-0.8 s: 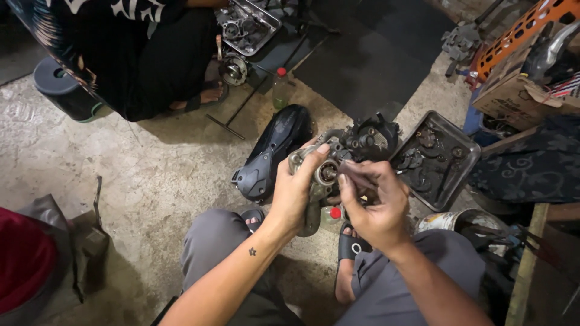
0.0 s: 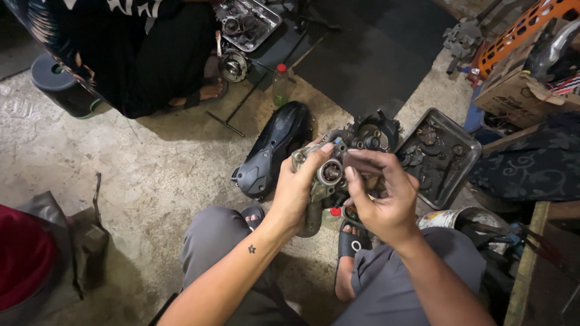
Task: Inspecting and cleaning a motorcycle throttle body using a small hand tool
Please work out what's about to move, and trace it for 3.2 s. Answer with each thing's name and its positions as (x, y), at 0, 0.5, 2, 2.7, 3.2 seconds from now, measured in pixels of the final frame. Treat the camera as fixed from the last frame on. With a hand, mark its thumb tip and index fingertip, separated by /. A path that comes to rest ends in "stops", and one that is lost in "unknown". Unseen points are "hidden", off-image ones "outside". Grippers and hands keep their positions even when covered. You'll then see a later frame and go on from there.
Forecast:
metal throttle body: (325, 169) (328, 172) (323, 168) (322, 157) (320, 156)
folded brown sandpaper: (362, 166) (363, 165) (358, 175) (352, 180) (348, 184)
left hand: (335, 146)/(335, 142) (337, 150)/(337, 148) (335, 144)/(334, 135) (322, 147)/(311, 117) (315, 146)/(304, 118)
right hand: (351, 169)/(353, 156) (352, 167)/(355, 155) (346, 173)/(354, 165) (349, 173)/(359, 169) (339, 182)/(355, 177)

